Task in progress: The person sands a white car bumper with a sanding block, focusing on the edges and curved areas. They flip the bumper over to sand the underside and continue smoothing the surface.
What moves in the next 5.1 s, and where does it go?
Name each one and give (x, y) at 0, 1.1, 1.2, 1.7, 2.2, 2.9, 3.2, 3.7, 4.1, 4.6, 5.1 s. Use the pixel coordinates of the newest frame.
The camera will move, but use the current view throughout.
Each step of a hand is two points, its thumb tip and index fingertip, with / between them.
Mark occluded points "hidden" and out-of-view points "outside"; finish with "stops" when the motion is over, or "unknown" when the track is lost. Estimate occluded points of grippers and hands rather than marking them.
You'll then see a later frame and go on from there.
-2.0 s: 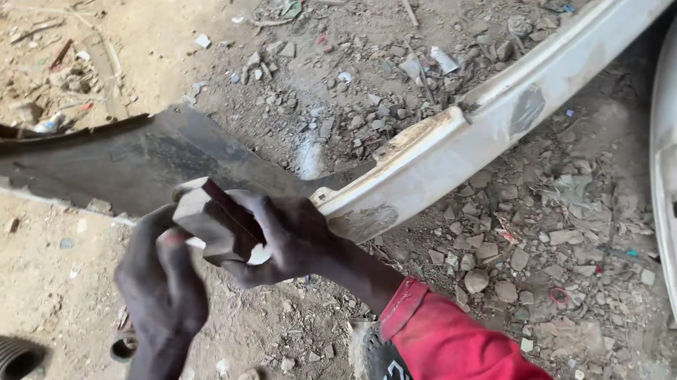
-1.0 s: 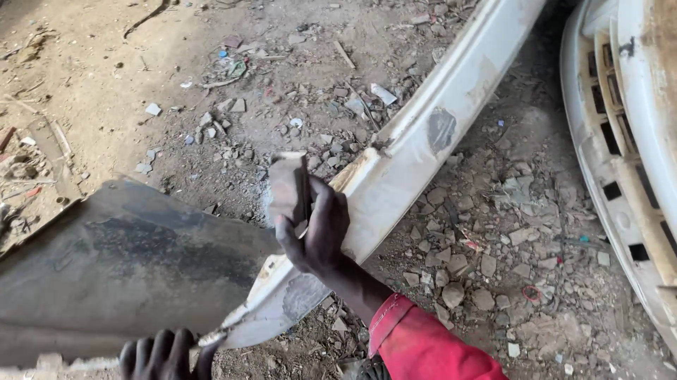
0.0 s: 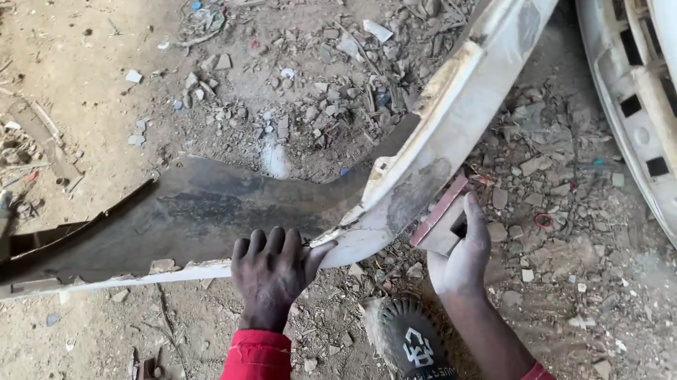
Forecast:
white car bumper with grey patches: (402, 195) (395, 206) (397, 203) (396, 199) (397, 193) (396, 182) (394, 185) (393, 183) (390, 187) (393, 189) (391, 182)
sanding block with reddish sandpaper: (444, 216) (451, 192) (450, 194) (431, 213) (475, 170) (414, 227) (458, 193) (404, 234) (460, 149) (432, 173) (433, 170)
left hand: (336, 242)/(293, 255) (317, 246)/(290, 254) (322, 252)/(290, 254) (315, 255)/(276, 260) (309, 247)/(273, 250) (303, 237)/(272, 239) (299, 240)/(269, 239) (300, 235)/(269, 236) (304, 238)/(269, 241) (311, 245)/(275, 251) (308, 243)/(274, 247)
right hand: (472, 199)/(461, 186) (418, 197)/(458, 186) (428, 197)/(460, 189) (411, 220)/(435, 201) (454, 171)/(475, 169) (396, 227)/(426, 217) (429, 191)/(453, 189) (365, 243)/(423, 218) (421, 156)/(476, 138) (398, 184)/(447, 155) (405, 185)/(439, 157)

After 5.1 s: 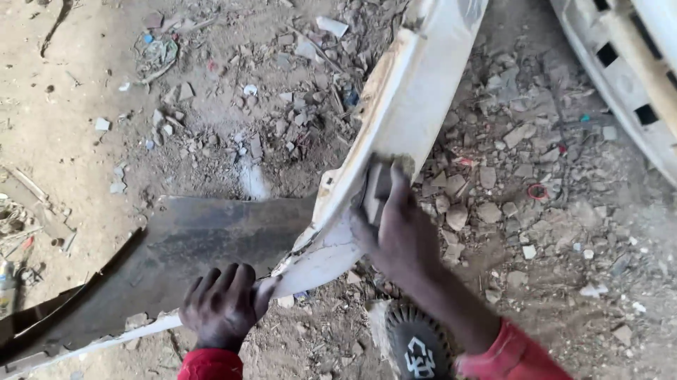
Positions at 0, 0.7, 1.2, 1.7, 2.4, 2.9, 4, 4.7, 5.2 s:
sanding block with reddish sandpaper: (381, 188) (407, 215) (463, 228) (433, 228) (433, 228) (433, 228) (433, 228) (433, 228) (435, 217)
left hand: (277, 279)/(246, 289) (278, 284)/(245, 291) (279, 282)/(247, 290) (275, 282)/(243, 290) (272, 278)/(240, 286) (273, 279)/(241, 285) (228, 238)/(238, 253) (242, 232)/(234, 257) (244, 233)/(238, 254)
right hand: (357, 207)/(393, 165) (425, 234)/(411, 198) (455, 240)/(474, 226) (399, 155)/(426, 107) (430, 96)/(447, 80) (420, 60)/(443, 23) outside/(252, 362) (313, 344)/(298, 326) (424, 213)/(450, 214)

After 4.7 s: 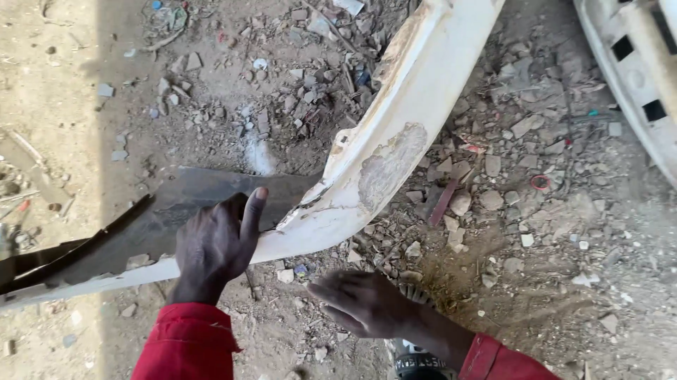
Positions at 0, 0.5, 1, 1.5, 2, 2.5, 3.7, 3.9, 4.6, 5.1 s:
sanding block with reddish sandpaper: (445, 203) (446, 197) (434, 188) (414, 225) (406, 245) (388, 190) (372, 141) (385, 141) (399, 193) (393, 214)
left hand: (261, 193)/(249, 219) (264, 192)/(254, 216) (264, 192)/(249, 219) (265, 192)/(249, 219) (267, 192)/(247, 224) (261, 193)/(245, 221) (266, 211)/(254, 210) (260, 199)/(244, 233) (270, 192)/(237, 240) (275, 199)/(240, 244)
right hand: (322, 308)/(311, 288) (433, 195)/(458, 198) (408, 199)/(441, 194) (431, 214)/(425, 211) (431, 235)/(400, 229) (391, 198)/(407, 181) (385, 195)/(417, 177) (389, 191)/(413, 177) (377, 193)/(424, 168) (368, 218)/(391, 195)

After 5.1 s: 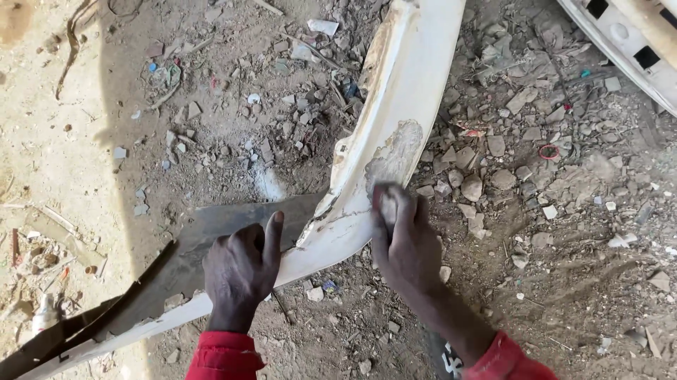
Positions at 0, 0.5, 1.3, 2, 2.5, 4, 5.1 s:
sanding block with reddish sandpaper: (388, 205) (382, 202) (384, 206) (429, 145) (439, 125) (403, 130) (372, 185)
left hand: (281, 216)/(258, 266) (273, 216)/(257, 259) (259, 237)/(271, 214) (257, 243)/(271, 214) (269, 219)/(248, 267) (280, 215)/(268, 260) (286, 213)/(266, 263)
right hand: (374, 217)/(390, 191) (374, 211)/(388, 192) (374, 213)/(389, 193) (420, 137)/(434, 130) (428, 118)/(439, 112) (388, 123)/(412, 118) (358, 195)/(381, 172)

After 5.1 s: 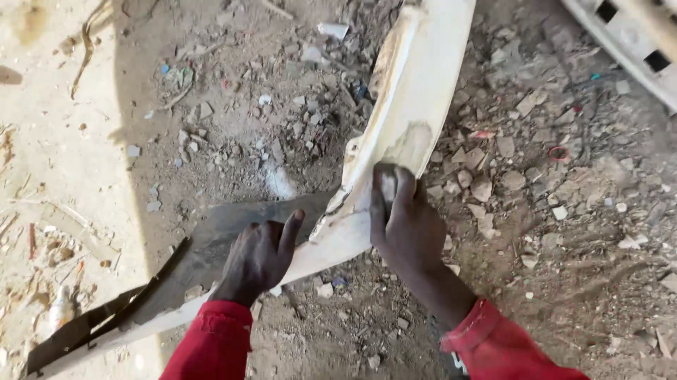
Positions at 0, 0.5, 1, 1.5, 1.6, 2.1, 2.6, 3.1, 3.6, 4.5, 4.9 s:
sanding block with reddish sandpaper: (387, 185) (394, 172) (402, 162) (423, 121) (393, 181) (397, 164) (396, 166) (408, 138) (421, 105) (404, 163) (385, 189)
right hand: (374, 194)/(396, 173) (382, 182)/(405, 165) (393, 163)/(409, 148) (403, 125)/(436, 101) (378, 190)/(402, 167) (382, 175)/(407, 151) (380, 176)/(405, 156) (392, 148)/(419, 130) (410, 106)/(435, 95) (390, 171)/(412, 147) (371, 201)/(394, 178)

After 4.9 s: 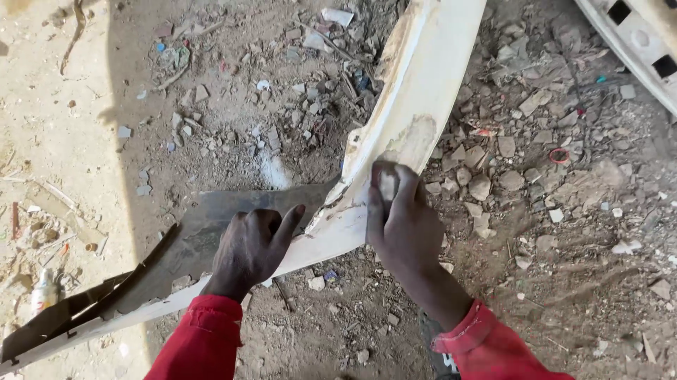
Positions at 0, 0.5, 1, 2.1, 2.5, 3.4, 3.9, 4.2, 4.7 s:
sanding block with reddish sandpaper: (386, 183) (399, 156) (422, 109) (430, 119) (426, 93) (402, 147) (402, 150) (437, 88) (454, 81)
left hand: (300, 207)/(268, 248) (280, 221)/(273, 216) (286, 204)/(280, 219) (297, 198)/(282, 227) (295, 198)/(281, 226) (294, 199)/(271, 236) (295, 201)/(277, 241) (291, 201)/(274, 242) (295, 200)/(282, 234)
right hand: (371, 195)/(396, 172) (383, 167)/(409, 145) (413, 114)/(435, 101) (406, 126)/(444, 102) (408, 98)/(440, 80) (392, 148)/(412, 142) (394, 155)/(413, 142) (428, 76)/(453, 70) (438, 84)/(475, 60)

